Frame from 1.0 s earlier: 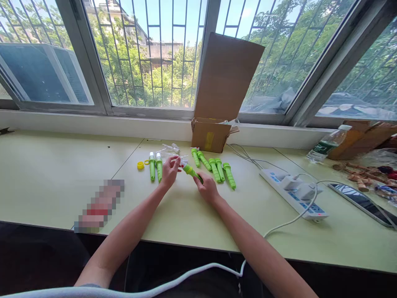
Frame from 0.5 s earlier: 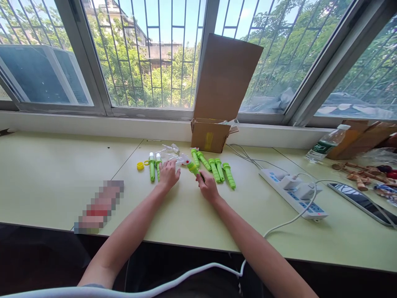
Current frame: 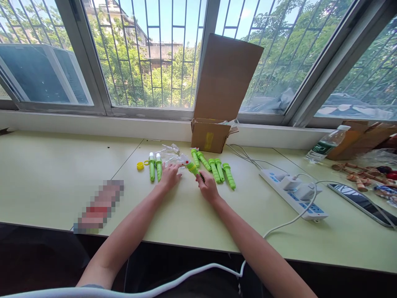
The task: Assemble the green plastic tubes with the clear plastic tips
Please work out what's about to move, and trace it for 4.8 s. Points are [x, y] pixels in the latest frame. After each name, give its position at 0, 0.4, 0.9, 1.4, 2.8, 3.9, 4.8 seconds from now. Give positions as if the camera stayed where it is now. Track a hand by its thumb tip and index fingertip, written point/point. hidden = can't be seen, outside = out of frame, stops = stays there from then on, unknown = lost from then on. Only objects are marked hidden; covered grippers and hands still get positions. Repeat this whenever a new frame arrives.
clear plastic tip: hidden [170, 159] [174, 162] [178, 164] stops
left hand: [181, 174]/[183, 167] [174, 158]/[173, 156] [175, 156]/[174, 160] [180, 160]/[174, 158] stops
right hand: [196, 175]/[195, 179] [196, 175]/[195, 177] [195, 177]/[194, 174] [194, 180]/[193, 174] [193, 178]/[193, 173] [191, 181]/[195, 172] [194, 178]/[193, 176]

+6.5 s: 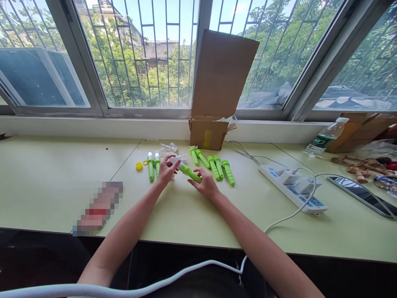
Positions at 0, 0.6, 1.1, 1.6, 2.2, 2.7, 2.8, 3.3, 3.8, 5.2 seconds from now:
left hand: [181, 161]/[177, 157] [180, 161]/[177, 157] [180, 161]/[176, 157] [180, 161]/[178, 157] [179, 159]/[177, 165] [173, 162]/[172, 167] [173, 162]/[171, 167] [177, 160]/[175, 163] [177, 160]/[174, 166] [181, 164]/[179, 169]
right hand: [189, 180]/[193, 173] [191, 177]/[191, 177] [190, 178]/[192, 175] [191, 174]/[190, 183] [194, 175]/[193, 168] [188, 179]/[187, 173] [186, 179]/[185, 177] [189, 178]/[188, 174] [193, 177]/[190, 169] [196, 176]/[193, 169]

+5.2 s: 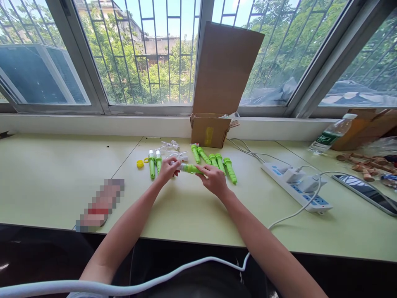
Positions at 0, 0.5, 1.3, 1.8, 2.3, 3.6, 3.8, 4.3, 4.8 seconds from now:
green plastic tube: [194, 170] [189, 171] [190, 177] [190, 172] [188, 175] [192, 172] [190, 172] [190, 175] [189, 170]
clear plastic tip: [181, 166] [177, 167] [178, 170] [179, 168] [177, 169] [180, 168] [180, 168] [179, 170] [177, 152]
left hand: [183, 162]/[180, 167] [174, 162]/[170, 169] [176, 164]/[170, 171] [175, 162]/[170, 170] [175, 162]/[169, 170] [180, 160]/[175, 170] [177, 160]/[173, 171] [175, 161]/[170, 172] [191, 166]/[186, 166]
right hand: [197, 174]/[195, 167] [193, 176]/[192, 168] [191, 181]/[186, 181] [193, 176]/[195, 171] [190, 178]/[193, 180] [193, 176]/[194, 171] [193, 177]/[193, 170] [190, 179]/[188, 175] [189, 177]/[186, 169]

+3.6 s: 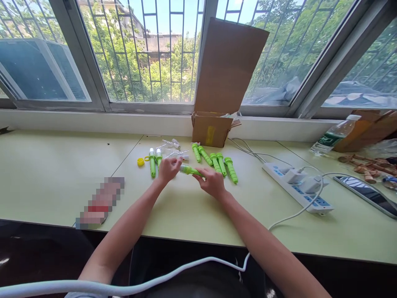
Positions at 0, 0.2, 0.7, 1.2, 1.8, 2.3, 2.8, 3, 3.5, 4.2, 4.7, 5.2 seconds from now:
green plastic tube: [192, 171] [191, 171] [191, 174] [189, 169] [171, 156] [146, 169] [151, 167] [152, 169] [157, 168] stops
clear plastic tip: [181, 167] [181, 167] [180, 169] [178, 150] [160, 137] [146, 151] [149, 153] [153, 155] stops
left hand: [181, 159]/[176, 169] [178, 159]/[174, 169] [176, 160]/[171, 171] [192, 165]/[187, 165] [171, 154]/[161, 149] [148, 162]/[143, 162] [152, 160]/[148, 157] [154, 163]/[150, 159] [157, 159]/[152, 157] [165, 154]/[161, 157] [164, 154]/[160, 157] [158, 154]/[155, 155]
right hand: [194, 175]/[195, 170] [194, 176]/[194, 169] [191, 178]/[189, 174] [190, 176]/[187, 168] [192, 175]/[190, 168] [194, 174]/[193, 168] [195, 175]/[193, 168] [195, 175]/[193, 169] [195, 175]/[192, 171] [232, 147]/[219, 147] [211, 157]/[215, 161] [213, 160]/[214, 162]

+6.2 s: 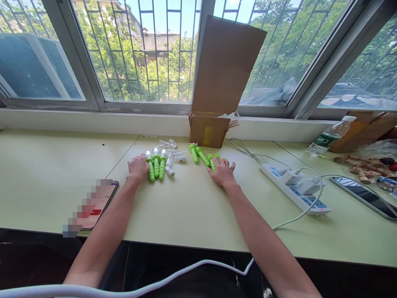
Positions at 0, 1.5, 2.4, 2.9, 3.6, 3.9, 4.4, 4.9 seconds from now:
green plastic tube: [212, 164] [212, 164] [212, 164] [211, 162] [211, 161] [214, 157] [210, 154] [208, 154]
yellow plastic ring: hidden hidden hidden hidden [148, 153] [150, 153] [153, 155] [155, 156]
left hand: [145, 163]/[145, 161] [140, 154]/[142, 149] [147, 154]/[147, 151] [148, 155]/[149, 152] [149, 155]/[149, 153] [150, 156]/[149, 156] [153, 157]/[153, 155] [156, 159]/[157, 153]
right hand: [209, 168]/[213, 157] [211, 168]/[210, 159] [213, 168]/[212, 160] [212, 168]/[212, 159] [216, 167]/[214, 159] [218, 165]/[217, 155] [215, 163]/[215, 152] [212, 163]/[211, 151]

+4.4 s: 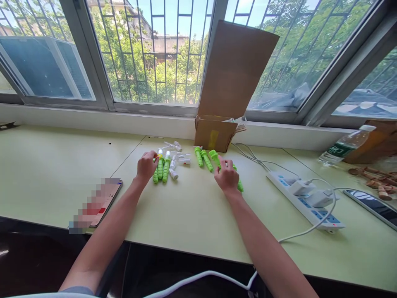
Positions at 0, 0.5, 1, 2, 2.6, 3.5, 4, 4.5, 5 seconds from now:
green plastic tube: [216, 161] [213, 161] [211, 162] [193, 169] [195, 170] [202, 176] [201, 177] [201, 174] [201, 173]
yellow plastic ring: [158, 156] [160, 158] [163, 159] [182, 166] [184, 167] [195, 172] [195, 172] stops
left hand: [157, 158]/[158, 157] [161, 160]/[162, 155] [166, 163]/[168, 157] [185, 169]/[184, 164] [188, 173]/[186, 165] [199, 179]/[196, 175] [195, 179]/[195, 177] [197, 177]/[197, 174] [198, 177]/[197, 173]
right hand: [220, 169]/[220, 156] [217, 168]/[216, 156] [213, 168]/[214, 158] [200, 174]/[199, 169] [201, 175]/[198, 170] [204, 181]/[200, 167] [202, 181]/[195, 169] [202, 179]/[198, 167] [201, 178]/[200, 165]

